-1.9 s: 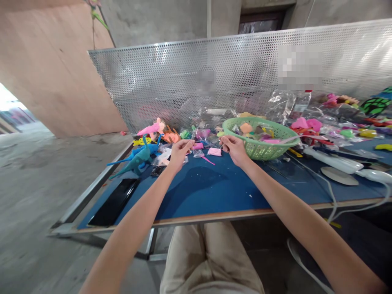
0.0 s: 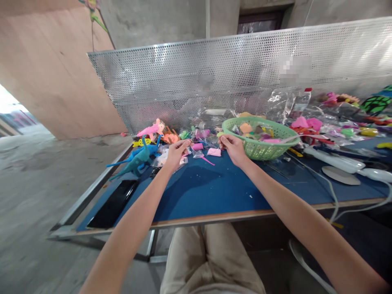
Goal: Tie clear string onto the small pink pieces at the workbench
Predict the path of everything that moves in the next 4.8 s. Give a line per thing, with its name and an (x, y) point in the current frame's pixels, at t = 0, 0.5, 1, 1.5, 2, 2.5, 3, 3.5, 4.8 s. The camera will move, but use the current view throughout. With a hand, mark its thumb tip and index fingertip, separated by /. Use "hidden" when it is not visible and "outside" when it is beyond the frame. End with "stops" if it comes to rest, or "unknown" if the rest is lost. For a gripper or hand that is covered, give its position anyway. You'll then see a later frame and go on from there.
left hand: (190, 142)/(191, 142) (189, 142)/(190, 143) (187, 143)/(190, 144) (186, 139)/(188, 141) (182, 137)/(176, 133) (213, 163)/(202, 132) (204, 157)/(194, 131) (203, 155)/(202, 149) (202, 154)/(202, 152)
right hand: (221, 137)/(219, 139) (221, 137)/(219, 139) (223, 137)/(222, 141) (220, 139)/(219, 142) (219, 138)/(218, 142) (214, 144)/(213, 148) (218, 138)/(217, 142) (219, 137)/(218, 142) (221, 136)/(218, 139)

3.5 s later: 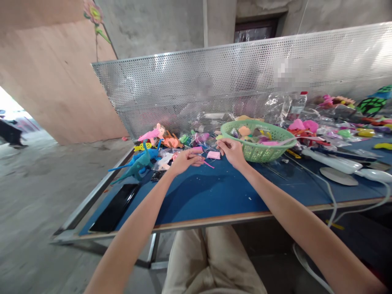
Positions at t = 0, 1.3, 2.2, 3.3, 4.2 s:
thin clear string: (207, 148) (207, 148) (204, 147) (203, 171) (205, 154)
left hand: (202, 158)/(202, 152) (202, 157)/(202, 155) (205, 157)/(198, 134) (205, 158)/(203, 146) (203, 151)/(197, 147)
right hand: (217, 141)/(217, 145) (219, 140)/(217, 143) (214, 144)/(212, 147) (207, 149)/(208, 155) (210, 148)/(209, 150)

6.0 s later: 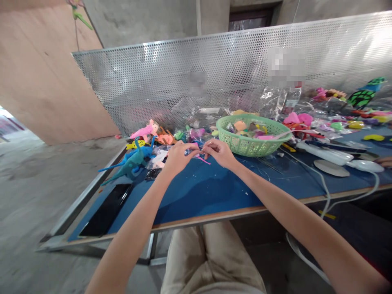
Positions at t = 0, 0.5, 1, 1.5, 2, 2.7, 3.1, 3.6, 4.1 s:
right hand: (203, 148)/(203, 149) (202, 149)/(203, 150) (203, 149)/(203, 150) (203, 149)/(203, 150) (203, 149)/(205, 144) (204, 147)/(200, 139) (203, 145)/(201, 143) (203, 146)/(200, 147) (201, 149)/(194, 143)

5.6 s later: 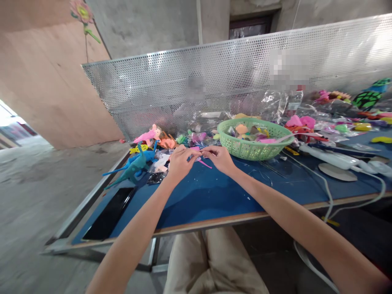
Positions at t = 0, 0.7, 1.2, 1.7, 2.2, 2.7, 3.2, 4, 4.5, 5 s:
thin clear string: (201, 153) (201, 151) (194, 145) (188, 148) (191, 145) (192, 142) (194, 145) stops
left hand: (199, 155)/(200, 154) (200, 153)/(199, 153) (193, 145)/(191, 143) (196, 124)/(197, 122) (193, 119)/(194, 118) (195, 122)/(196, 123) stops
right hand: (202, 152)/(199, 152) (202, 151)/(201, 148) (202, 150)/(194, 145) (196, 135)/(191, 132) (190, 149)/(193, 152) (190, 154)/(193, 161) (191, 154)/(195, 162) (193, 156)/(194, 164) stops

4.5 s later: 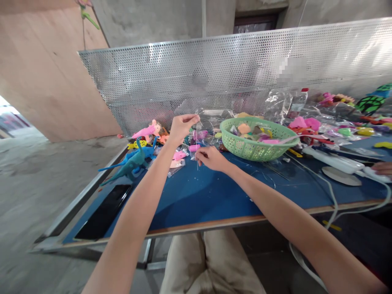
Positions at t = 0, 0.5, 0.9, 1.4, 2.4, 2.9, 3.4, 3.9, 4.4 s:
thin clear string: (197, 142) (197, 142) (198, 143) (200, 146) (210, 155) (212, 160) (209, 160) (209, 158) (207, 157)
left hand: (200, 117)/(198, 117) (198, 117)/(198, 118) (198, 118)/(199, 119) (202, 122)/(202, 122) (209, 130)/(212, 131) (211, 137)/(210, 133) (210, 137)/(208, 133) (209, 135)/(208, 133) (207, 134)/(206, 131)
right hand: (197, 154)/(197, 162) (196, 154)/(197, 162) (198, 155)/(199, 161) (208, 136)/(209, 144) (211, 135)/(210, 138) (208, 138)/(206, 140) (208, 139)/(205, 141) stops

